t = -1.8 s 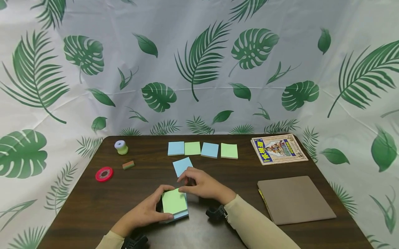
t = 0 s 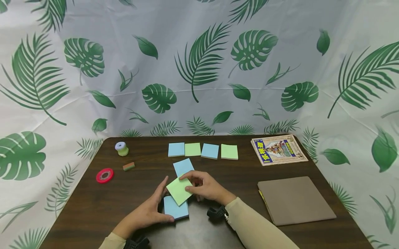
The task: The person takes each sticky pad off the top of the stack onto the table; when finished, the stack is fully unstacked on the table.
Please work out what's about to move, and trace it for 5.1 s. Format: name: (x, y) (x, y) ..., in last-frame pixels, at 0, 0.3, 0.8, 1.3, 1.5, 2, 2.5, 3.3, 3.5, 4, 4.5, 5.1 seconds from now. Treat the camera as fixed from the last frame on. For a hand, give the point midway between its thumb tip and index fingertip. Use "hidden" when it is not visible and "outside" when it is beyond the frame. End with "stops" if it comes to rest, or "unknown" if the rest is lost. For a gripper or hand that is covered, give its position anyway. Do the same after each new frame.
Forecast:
green sticky pad: (180, 190) (185, 180) (202, 166) (200, 167) stops
blue sticky pad: (176, 208) (176, 208) (176, 208) (176, 208) (176, 208) (176, 208) (176, 208) (176, 208) (173, 200) (177, 200) (180, 198) (187, 193)
right hand: (185, 183) (190, 176) (205, 162) (204, 164) (202, 165) (202, 167) (202, 166) (184, 189) (182, 197) (183, 198) (187, 193) (196, 189)

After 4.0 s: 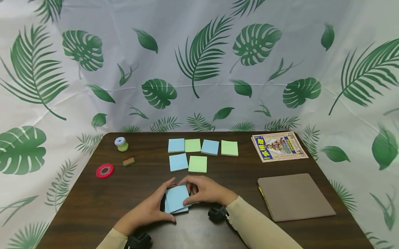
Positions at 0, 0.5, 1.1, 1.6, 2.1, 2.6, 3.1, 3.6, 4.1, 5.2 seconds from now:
blue sticky pad: (178, 198) (183, 194) (190, 190) (206, 171) (219, 164) stops
right hand: (183, 195) (187, 189) (196, 185) (212, 169) (223, 161) (222, 165) (219, 165) (199, 178) (186, 195) (187, 198)

